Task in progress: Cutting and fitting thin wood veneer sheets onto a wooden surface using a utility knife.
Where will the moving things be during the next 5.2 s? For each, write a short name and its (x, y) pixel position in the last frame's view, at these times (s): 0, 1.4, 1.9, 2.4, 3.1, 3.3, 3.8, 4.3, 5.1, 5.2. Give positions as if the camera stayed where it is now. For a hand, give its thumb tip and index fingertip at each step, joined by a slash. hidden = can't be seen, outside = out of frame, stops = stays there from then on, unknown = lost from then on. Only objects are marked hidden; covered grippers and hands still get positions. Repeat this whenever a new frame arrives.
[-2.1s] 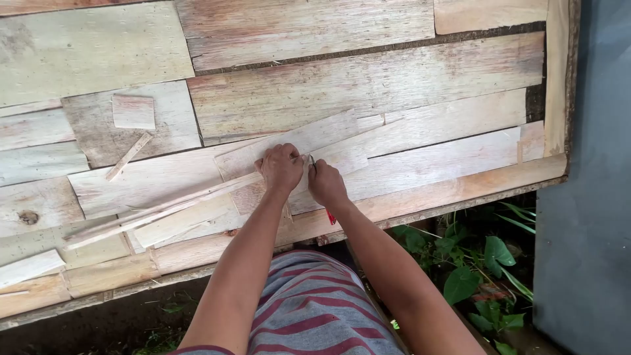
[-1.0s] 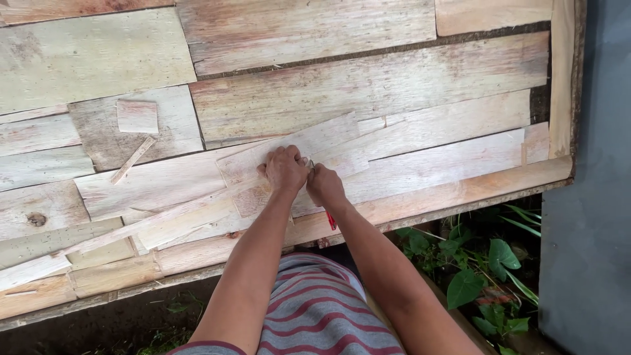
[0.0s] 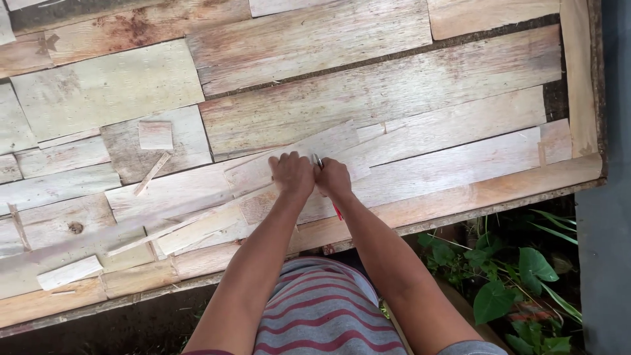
red utility knife: (328, 190) (320, 190) (364, 191) (431, 130) (468, 74) (474, 52) (467, 46) stops
long narrow pale veneer strip: (232, 202) (270, 203) (289, 208) (363, 129) (370, 65) (370, 64) (370, 62) (368, 62) (372, 58) (373, 57)
long thin pinkish veneer strip: (123, 229) (120, 194) (148, 227) (181, 226) stops
left hand: (312, 167)/(306, 171) (287, 172)/(292, 172) (264, 178)/(272, 172) (336, 144)/(337, 129) (348, 77)/(349, 67) (344, 80)/(344, 66) (342, 72)/(343, 67) (341, 73)/(341, 68) (408, 82)/(405, 55) (417, 83)/(408, 57)
right hand: (313, 167)/(319, 176) (310, 163)/(312, 168) (369, 161)/(363, 168) (446, 97)/(436, 105) (459, 49)/(459, 51) (461, 49)/(468, 42) (456, 47)/(460, 35) stops

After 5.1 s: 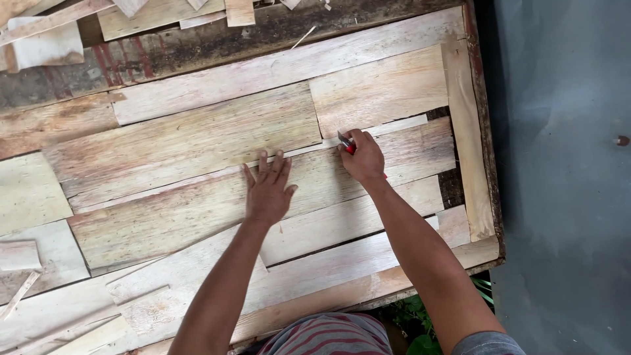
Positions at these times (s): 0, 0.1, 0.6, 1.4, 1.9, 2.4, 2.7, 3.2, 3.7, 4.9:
red utility knife: (352, 149) (353, 148) (373, 141) (375, 141) (432, 131) (435, 143) (435, 143) (433, 140) (432, 130) (431, 128)
left hand: (295, 187)/(290, 160) (304, 188)/(295, 159) (308, 190)/(297, 157) (336, 183)/(323, 149) (337, 184)/(325, 149) (337, 183)/(325, 148) (337, 183)/(324, 148) (336, 184)/(325, 147) (337, 185)/(334, 142) (338, 183)/(320, 144)
right hand: (340, 149)/(346, 140) (341, 149)/(348, 139) (357, 142)/(369, 135) (358, 142)/(369, 134) (418, 126)/(429, 120) (424, 123)/(432, 119) (424, 122)/(432, 117) (424, 123)/(431, 120) (418, 119)/(431, 117) (416, 119)/(430, 118)

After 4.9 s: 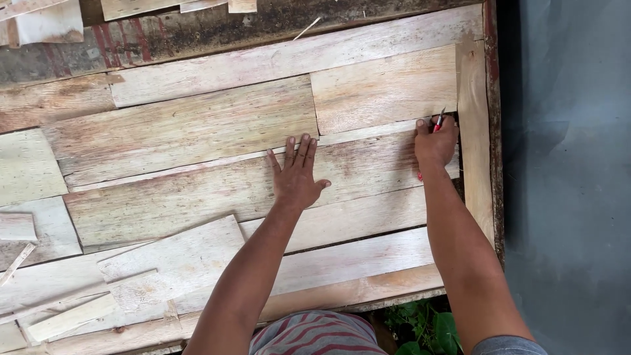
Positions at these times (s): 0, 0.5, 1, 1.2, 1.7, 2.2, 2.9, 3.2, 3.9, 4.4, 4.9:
red utility knife: (434, 133) (439, 140) (439, 138) (439, 136) (286, 177) (262, 185) (263, 176) (266, 175) (307, 168) (306, 173) (375, 166)
long narrow pale veneer strip: (250, 156) (252, 155) (251, 156) (251, 153) (244, 155) (239, 155) (238, 154) (240, 154) (244, 153) (254, 152) (254, 152)
left hand: (329, 183)/(313, 141) (329, 182)/(314, 142) (322, 183)/(309, 143) (288, 182)/(266, 146) (160, 190)/(116, 175) (157, 192)/(118, 171) (160, 188)/(136, 161) (161, 188)/(137, 162) (188, 196)/(172, 167) (181, 213)/(163, 182) (251, 212)/(238, 171)
right hand: (418, 122)/(434, 122) (423, 126)/(431, 125) (425, 124)/(434, 124) (422, 128)/(436, 124) (281, 175)/(267, 155) (262, 183)/(242, 159) (254, 167)/(250, 142) (257, 166)/(252, 142) (299, 166)/(311, 141) (298, 172)/(310, 145) (367, 166)/(387, 146)

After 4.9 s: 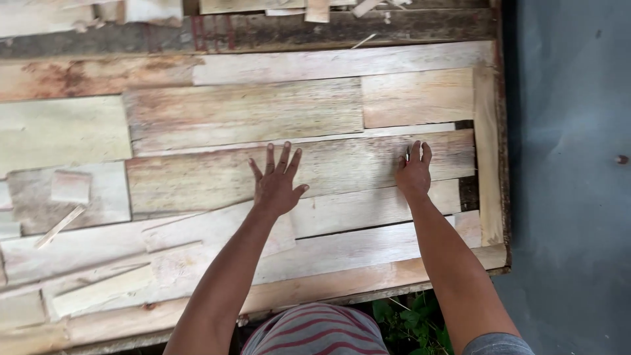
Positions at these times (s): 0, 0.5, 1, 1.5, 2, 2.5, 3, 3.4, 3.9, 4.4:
red utility knife: (406, 161) (443, 146) (440, 146) (441, 145) (447, 144) (448, 142) (446, 135) (444, 131) (458, 151) (427, 222)
left hand: (307, 186)/(300, 149) (363, 167)/(359, 133) (361, 167)/(357, 134) (362, 167)/(357, 134) (361, 168)/(357, 135) (362, 168)/(358, 134) (372, 168)/(371, 135) (377, 166)/(373, 134) (377, 168)/(370, 132) (353, 226)/(344, 194)
right hand: (401, 160)/(417, 144) (439, 145)/(452, 129) (437, 144)/(450, 129) (438, 143)/(451, 127) (438, 143)/(462, 125) (437, 142)/(459, 127) (433, 131)/(459, 127) (431, 132)/(455, 130) (444, 137)/(467, 126) (415, 207)/(423, 197)

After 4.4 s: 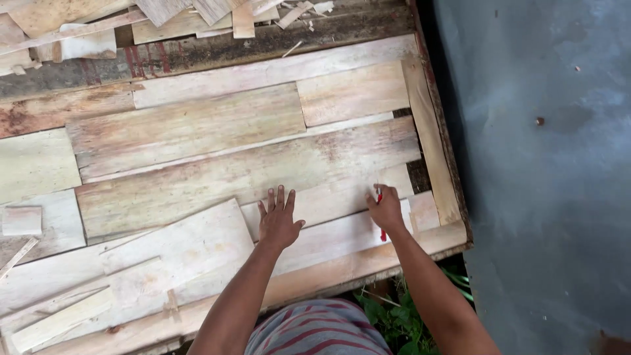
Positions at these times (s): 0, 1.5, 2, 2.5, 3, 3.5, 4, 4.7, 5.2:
left hand: (303, 222)/(292, 192) (326, 104)/(311, 86) stops
right hand: (366, 196)/(375, 187) (345, 117)/(342, 115) (343, 115)/(345, 112) (349, 114)/(350, 109) (361, 113)/(358, 108) (365, 112)/(363, 107) (372, 110)/(372, 106) (384, 108)/(385, 104) (397, 106)/(400, 103)

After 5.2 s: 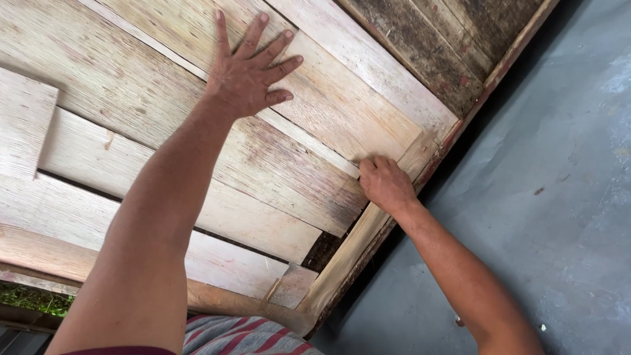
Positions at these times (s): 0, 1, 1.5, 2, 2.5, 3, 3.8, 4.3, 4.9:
red utility knife: hidden (386, 182) (393, 187) (408, 204) (356, 206) (284, 217) (297, 208) (303, 194) (314, 152)
tan rectangular veneer sheet: (347, 108) (351, 111) (347, 117) (351, 134) (286, 129) (279, 143) (291, 137) (275, 86) (316, 31)
left hand: (294, 100)/(305, 56) (294, 92)/(296, 47) (285, 94)/(288, 52) (288, 94)/(289, 60) (198, 117)/(193, 108) (187, 140)/(181, 131) (198, 150)/(190, 142) (178, 109)/(169, 99) (216, 42)/(209, 32)
right hand: (365, 173)/(370, 173) (388, 157)/(394, 159) (401, 157)/(402, 164) (404, 175)/(409, 175) (374, 180)/(372, 172) (280, 185)/(297, 187) (295, 181)/(307, 179) (278, 201)/(287, 191) (298, 138)/(302, 131)

